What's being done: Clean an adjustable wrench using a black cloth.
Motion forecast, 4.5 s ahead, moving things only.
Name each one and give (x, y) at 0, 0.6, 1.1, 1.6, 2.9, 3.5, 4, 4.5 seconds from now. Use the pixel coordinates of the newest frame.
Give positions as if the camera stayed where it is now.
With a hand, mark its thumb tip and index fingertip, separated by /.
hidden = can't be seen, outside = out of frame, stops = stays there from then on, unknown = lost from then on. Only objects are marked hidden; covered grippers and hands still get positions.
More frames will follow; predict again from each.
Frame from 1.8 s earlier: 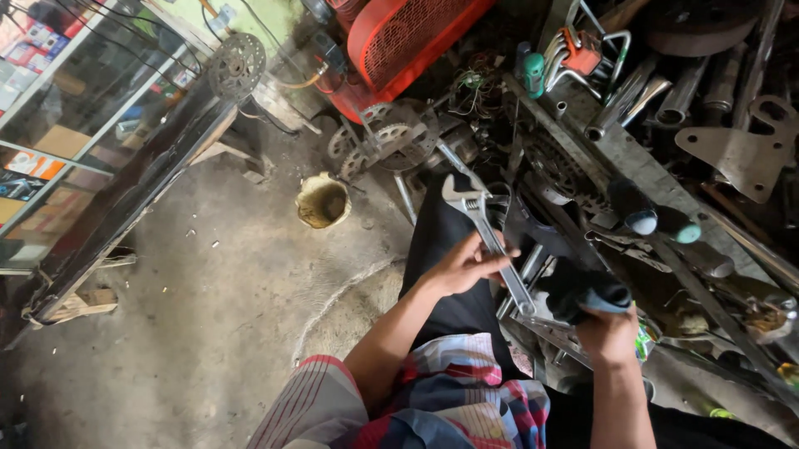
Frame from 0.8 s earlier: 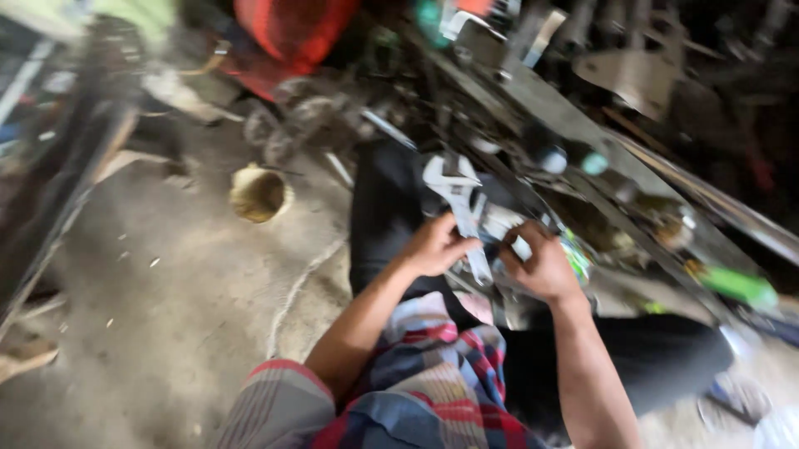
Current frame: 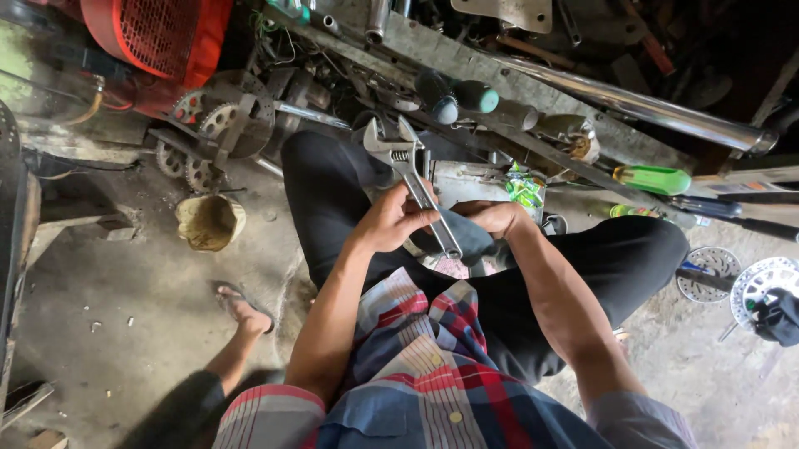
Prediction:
silver adjustable wrench: (418, 190) (393, 170) (396, 174) (400, 180) (397, 156) (413, 161) (445, 170) (456, 174)
black cloth: (462, 236) (429, 217) (434, 217) (437, 240) (445, 205) (444, 218) (459, 214) (444, 191)
left hand: (435, 216)/(432, 195) (416, 189)/(414, 167) (388, 169)/(389, 144) (382, 164)/(390, 148) (399, 164)/(398, 142) (411, 163)/(416, 149) (441, 184)/(450, 171) (428, 223)/(408, 209)
right hand: (454, 231)/(439, 228) (437, 214)/(432, 230) (438, 210)/(452, 233) (451, 207)/(437, 224) (443, 222)/(437, 216) (448, 222)/(440, 229) (458, 227)/(452, 227) (472, 211)/(474, 218)

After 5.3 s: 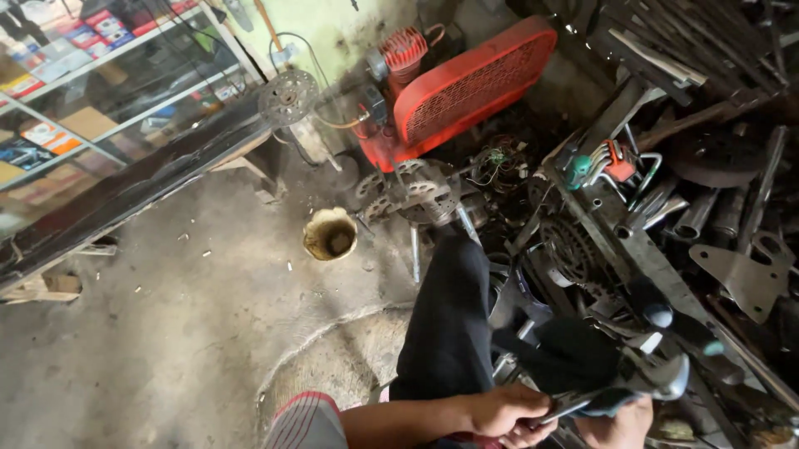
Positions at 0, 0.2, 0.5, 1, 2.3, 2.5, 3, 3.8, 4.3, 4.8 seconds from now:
silver adjustable wrench: (605, 392) (601, 393) (592, 394) (600, 371) (616, 397) (576, 390) (596, 401) (618, 415) (633, 434) outside
black cloth: (571, 362) (572, 368) (569, 373) (600, 375) (603, 381) (626, 395) (580, 392) (610, 400) (596, 405) (645, 437)
left hand: (547, 400)/(536, 429) (550, 409)/(534, 441) (547, 417)/outside (550, 393)/(547, 427) (546, 396)/(538, 419) (527, 402)/(514, 405) (544, 399)/(512, 429) (561, 401)/(521, 426) (575, 426)/(521, 439) (571, 423)/outside
right hand: (623, 390)/(609, 371) (612, 397)/(603, 391) (634, 383)/(596, 366) (612, 373)/(611, 361) (654, 403)/(643, 401) (627, 406)/(615, 404) (617, 422)/(593, 408) (626, 422)/(615, 424) (602, 431)/(597, 434) outside

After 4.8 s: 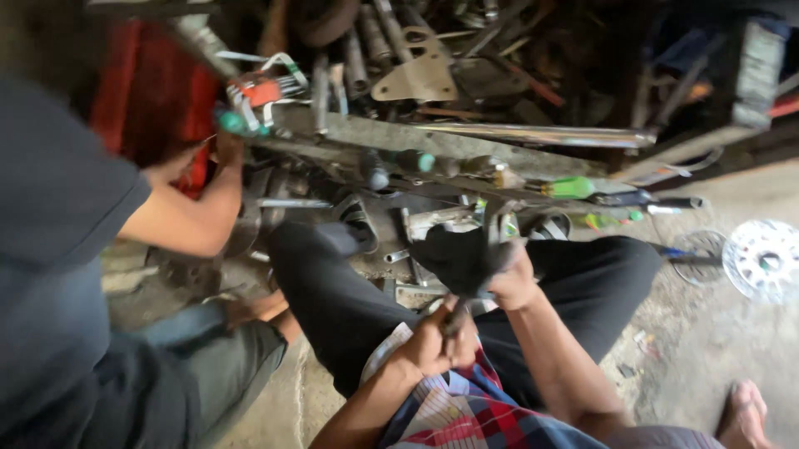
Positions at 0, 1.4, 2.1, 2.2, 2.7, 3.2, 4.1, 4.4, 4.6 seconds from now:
silver adjustable wrench: (481, 274) (441, 245) (430, 217) (432, 222) (428, 223) (425, 205) (411, 212) (408, 213) (395, 210)
black cloth: (459, 259) (451, 258) (443, 235) (440, 245) (459, 275) (423, 252) (454, 256) (459, 249) (466, 243)
left hand: (442, 294)/(449, 338) (431, 241)/(430, 231) (415, 217)/(415, 215) (419, 217)/(419, 215) (393, 196)/(396, 197) (408, 197)/(409, 190) (393, 190)/(417, 215) (387, 193)/(414, 215) (377, 202)/(407, 217)
right hand: (481, 284)/(473, 263) (443, 267)/(445, 264) (442, 247)/(457, 252) (436, 243)/(452, 249) (455, 267)/(463, 273) (438, 232)/(428, 244) (453, 270)/(461, 271) (457, 279)/(469, 273) (463, 262)/(470, 266)

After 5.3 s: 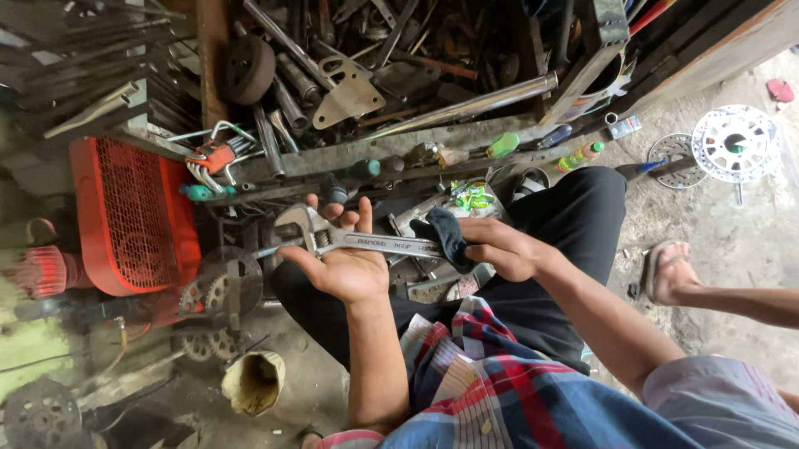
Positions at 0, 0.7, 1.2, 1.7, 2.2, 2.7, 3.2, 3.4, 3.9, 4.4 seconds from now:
silver adjustable wrench: (365, 241) (372, 246) (359, 250) (361, 250) (368, 254) (388, 241) (391, 236) stops
black cloth: (447, 237) (447, 232) (439, 227) (430, 220) (422, 229) (423, 226) (412, 219) (401, 226) (404, 231) (410, 230)
left hand: (279, 252)/(309, 196) (300, 274)/(328, 204) (285, 286)/(310, 211) (294, 294)/(312, 223) (303, 289)/(320, 222) (326, 271)/(345, 209) (335, 261)/(351, 200) (333, 253)/(355, 196) (344, 247)/(367, 199) (362, 247)/(379, 197)
right hand: (466, 251)/(450, 243) (451, 250)/(457, 242) (442, 246)/(441, 237) (431, 244)/(431, 234) (425, 247)/(429, 240) (426, 245)/(427, 237) (415, 240)/(426, 233) (407, 245)/(425, 238) (403, 246)/(405, 237) (407, 239)/(411, 235)

